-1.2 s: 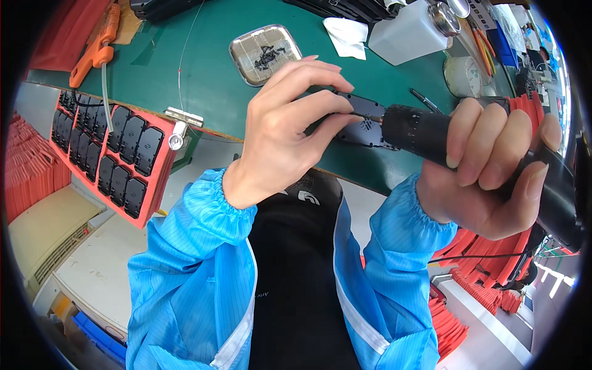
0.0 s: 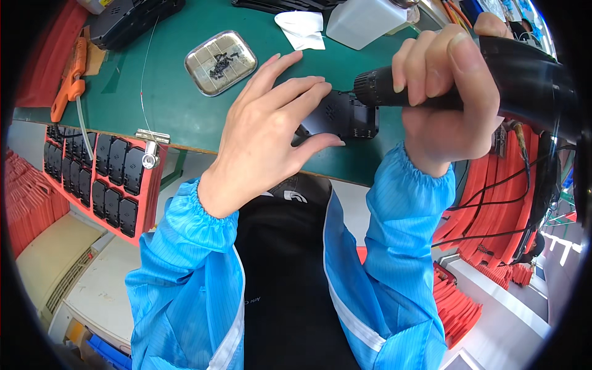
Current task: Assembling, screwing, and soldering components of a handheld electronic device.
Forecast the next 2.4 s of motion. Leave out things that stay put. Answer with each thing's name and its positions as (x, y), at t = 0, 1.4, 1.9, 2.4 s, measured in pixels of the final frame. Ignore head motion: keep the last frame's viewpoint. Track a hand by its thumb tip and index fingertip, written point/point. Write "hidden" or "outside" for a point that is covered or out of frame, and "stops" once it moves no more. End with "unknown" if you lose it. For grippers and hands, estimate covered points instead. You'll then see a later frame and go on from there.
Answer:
black electric screwdriver: (467, 81) (456, 75) (457, 69) (413, 11)
right hand: (476, 62)/(472, 6) (450, 23)/outside (412, 4)/(441, 6) unknown

